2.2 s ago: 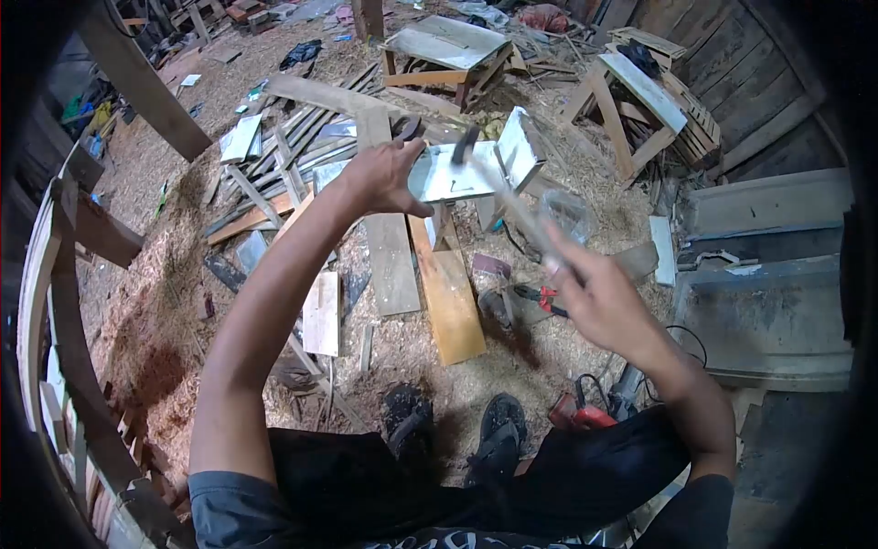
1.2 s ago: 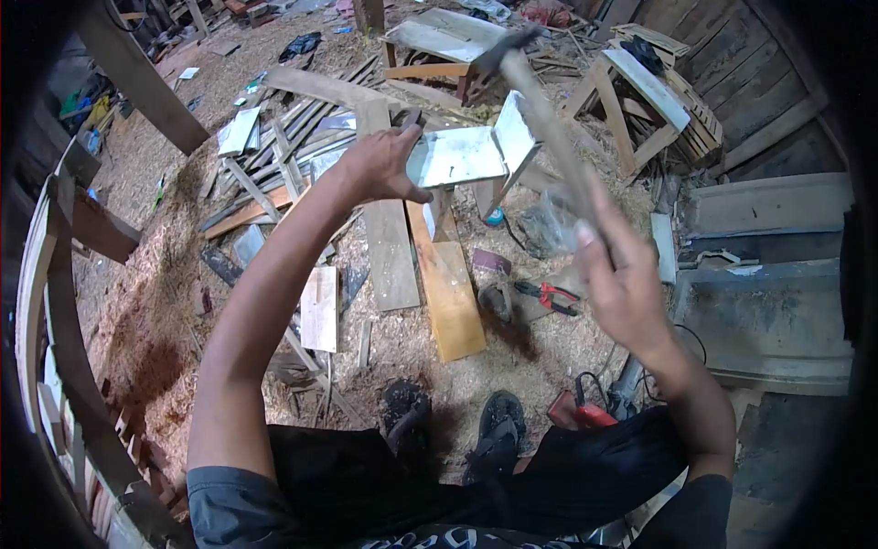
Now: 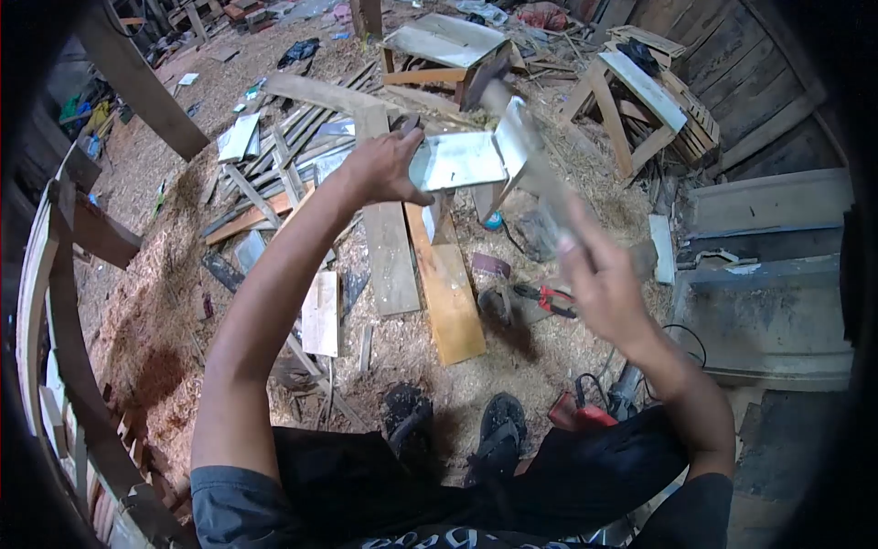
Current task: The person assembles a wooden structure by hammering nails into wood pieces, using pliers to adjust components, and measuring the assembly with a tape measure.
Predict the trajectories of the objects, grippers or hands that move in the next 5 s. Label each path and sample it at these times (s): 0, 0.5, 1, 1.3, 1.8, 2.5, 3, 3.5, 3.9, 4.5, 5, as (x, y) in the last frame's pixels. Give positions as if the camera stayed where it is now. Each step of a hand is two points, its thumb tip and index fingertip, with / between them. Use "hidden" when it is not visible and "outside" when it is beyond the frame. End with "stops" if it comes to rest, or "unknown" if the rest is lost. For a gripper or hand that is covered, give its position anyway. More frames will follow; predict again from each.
wooden-handled hammer: (538, 167) (496, 212) (562, 131) (558, 137) (512, 156) (584, 138) (538, 161) (491, 218) (524, 149) (531, 156) (505, 211)
left hand: (422, 202)/(416, 136) (418, 196)/(408, 135) (422, 199)/(422, 121) (421, 196)/(411, 134) (423, 198)/(412, 138) (427, 199)/(425, 118) (424, 192)/(413, 126) (423, 190)/(411, 128) (429, 194)/(422, 120) (432, 195)/(424, 120) (433, 191)/(418, 132)
right hand: (563, 247)/(560, 203) (541, 253)/(539, 198) (569, 226)/(570, 178) (543, 256)/(539, 214) (543, 245)/(541, 199) (578, 232)/(586, 181) (556, 237)/(554, 188) (537, 261)/(532, 217) (545, 243)/(546, 191) (548, 252)/(549, 195) (544, 256)/(543, 203)

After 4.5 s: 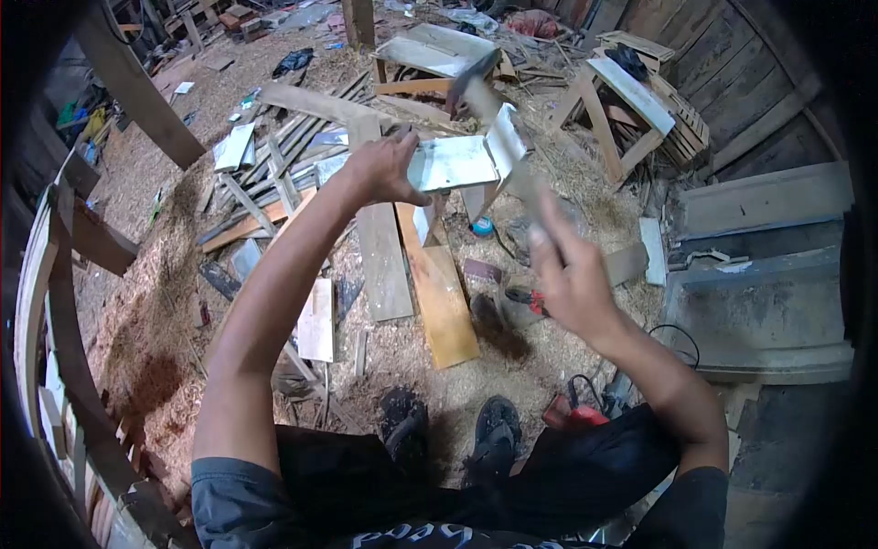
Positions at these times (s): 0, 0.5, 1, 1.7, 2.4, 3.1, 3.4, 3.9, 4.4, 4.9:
wooden-handled hammer: (516, 162) (492, 215) (487, 226) (527, 143) (521, 175) (485, 272) (517, 262) (497, 252) (499, 247) (503, 278)
white wooden plank assembly: (442, 167) (443, 167) (439, 167) (444, 185) (437, 239) (423, 255) (422, 250) (433, 228) (436, 235) (449, 253)
left hand: (423, 202)/(415, 130) (424, 198)/(409, 141) (425, 204)/(402, 135) (386, 198)/(394, 186) (406, 215)/(405, 202) (361, 262)/(344, 264) (388, 251)/(396, 263) (385, 235)/(382, 222) (423, 274)/(402, 236) (436, 304)/(419, 277)
right hand: (533, 254)/(533, 200) (530, 258)/(528, 207) (517, 283)/(515, 246) (511, 168)/(493, 180) (514, 188)/(512, 212) (473, 299)/(478, 305) (494, 279)/(497, 293) (487, 241)/(479, 250) (474, 237)/(479, 240) (481, 269)/(488, 273)

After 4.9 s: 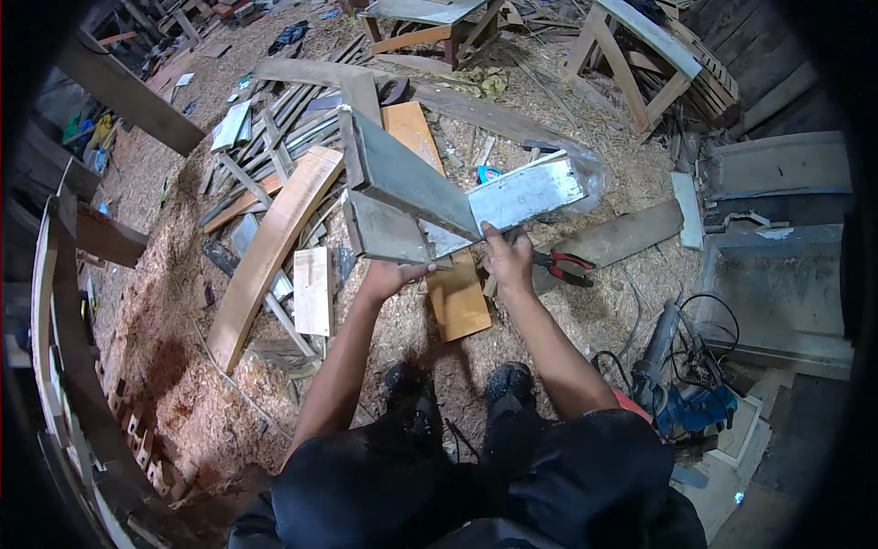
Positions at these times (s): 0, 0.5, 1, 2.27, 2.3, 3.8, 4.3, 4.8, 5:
wooden-handled hammer: (512, 236) (492, 241) (511, 219) (490, 227) (488, 225) (475, 254) stops
white wooden plank assembly: (446, 209) (424, 217) (430, 189) (416, 191) (416, 191) (390, 211) stops
clear plastic bag of nails: (579, 185) (579, 185) (579, 185) (579, 185) (579, 185) (569, 172) (558, 187) (553, 189) (550, 191)
left hand: (434, 268)/(416, 238) (421, 278)/(407, 249) (425, 229)/(396, 200) (387, 222)/(376, 202) (386, 222)/(375, 203) (530, 195)/(539, 173) (542, 198)/(539, 183) (541, 200)/(543, 183) (534, 202)/(536, 179)
right hand: (484, 225)/(494, 230) (458, 229)/(468, 229) (482, 230)/(485, 243) (484, 259)/(491, 252) (484, 258)/(490, 249) (567, 192)/(567, 177) (553, 199)/(559, 183) (552, 186)/(554, 186) (556, 188)/(559, 189)

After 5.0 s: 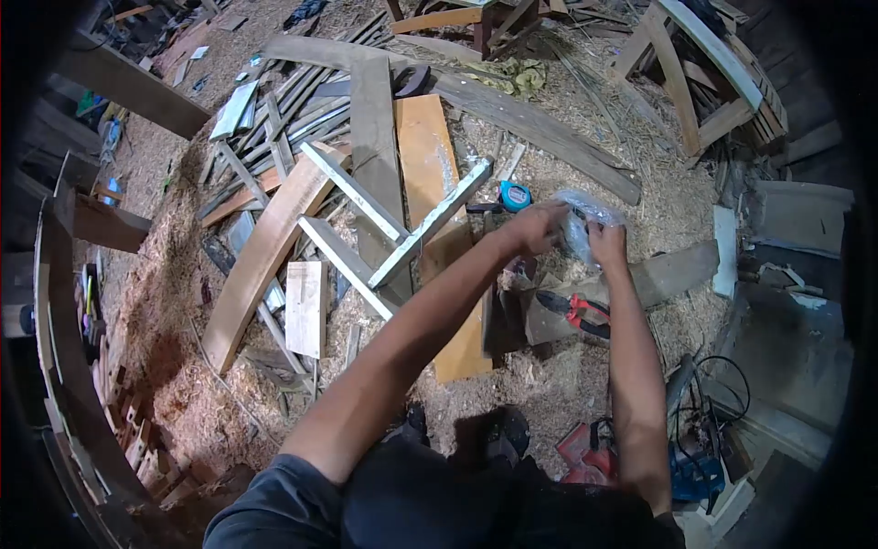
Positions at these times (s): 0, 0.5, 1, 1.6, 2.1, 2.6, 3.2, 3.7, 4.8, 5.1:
white wooden plank assembly: (395, 237) (395, 237) (397, 233) (407, 241) (402, 238) (406, 239) (409, 223) (413, 188) (430, 144) (426, 190)
small metal nail: hidden hidden hidden hidden hidden hidden (446, 232) (447, 141) hidden hidden
left hand: (561, 234)/(567, 206) (483, 214)/(487, 180) (367, 174)/(327, 163) (387, 206)/(362, 188) (371, 195)/(378, 201) (397, 205)/(385, 196) (377, 185)/(392, 190) (333, 151)/(390, 166) (418, 209)/(402, 160) (430, 253)/(448, 220)
right hand: (588, 217)/(592, 216) (598, 214)/(606, 217) (541, 209)/(543, 199) (455, 234)/(447, 233) (484, 222)/(465, 233) (427, 221)/(445, 236) (433, 235)/(442, 229) (448, 142)/(453, 168) (468, 209)/(467, 199) (473, 255)/(482, 219)

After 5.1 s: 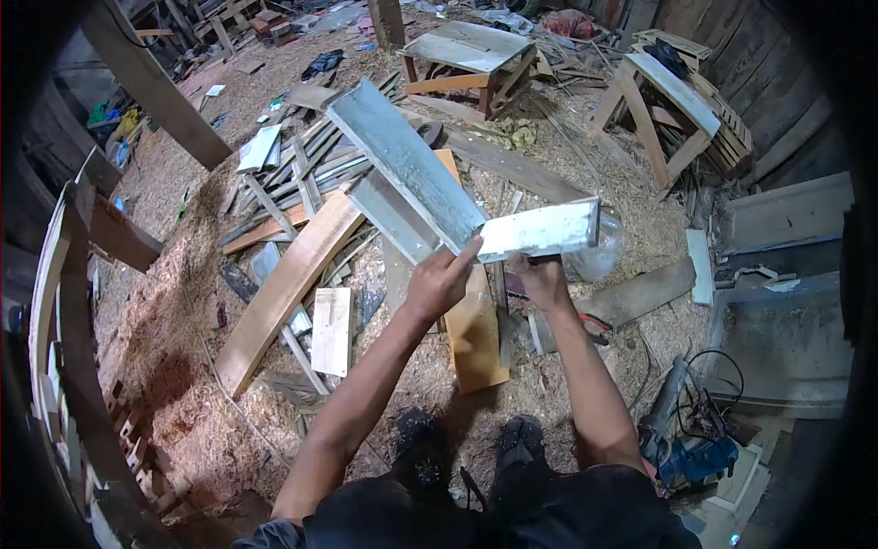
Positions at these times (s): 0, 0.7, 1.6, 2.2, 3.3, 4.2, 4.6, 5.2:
white wooden plank assembly: (460, 217) (456, 237) (447, 222) (473, 200) (457, 180) (435, 197) (424, 191) (450, 184)
small metal nail: hidden hidden hidden hidden hidden (460, 174) (448, 169) (520, 188)
left hand: (462, 267)/(480, 236) (470, 262)/(444, 233) (421, 184)/(455, 191) (452, 176)/(474, 202) (479, 216)/(463, 212) (482, 215)/(476, 193) (476, 219)/(461, 194) (465, 215)/(458, 204)
right hand: (507, 253)/(507, 234) (510, 247)/(501, 255) (502, 190)/(499, 211) (502, 198)/(494, 218) (545, 184)/(524, 176) (465, 174)/(463, 160) (449, 168)/(451, 156) (526, 189)/(518, 182)

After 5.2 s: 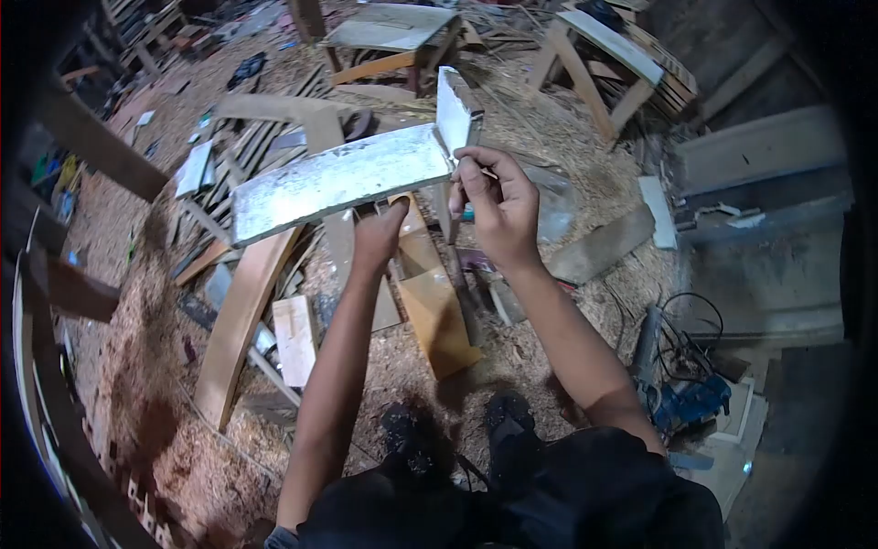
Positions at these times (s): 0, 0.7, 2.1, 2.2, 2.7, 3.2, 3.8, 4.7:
white wooden plank assembly: (384, 172) (469, 155) (397, 150) (388, 152) (377, 185) (383, 194) (395, 203) (393, 210)
clear plastic bag of nails: (551, 206) (529, 213) (544, 207) stops
small metal nail: (454, 165) hidden hidden hidden (391, 173) (386, 162) (396, 167) (390, 175)
left hand: (404, 201)/(396, 190) (489, 183)/(469, 155) (413, 183)/(399, 180) (400, 179)/(392, 188) (393, 180)/(372, 159) (363, 195)/(363, 182) (379, 189)/(376, 176) (388, 192)/(378, 180)
right hand: (460, 166)/(452, 159) (528, 220)/(525, 208) (540, 166)/(533, 166) (519, 168)/(510, 166) (399, 172)/(400, 166) (400, 163)/(399, 159) (407, 170)/(406, 165) (402, 180)/(401, 171)

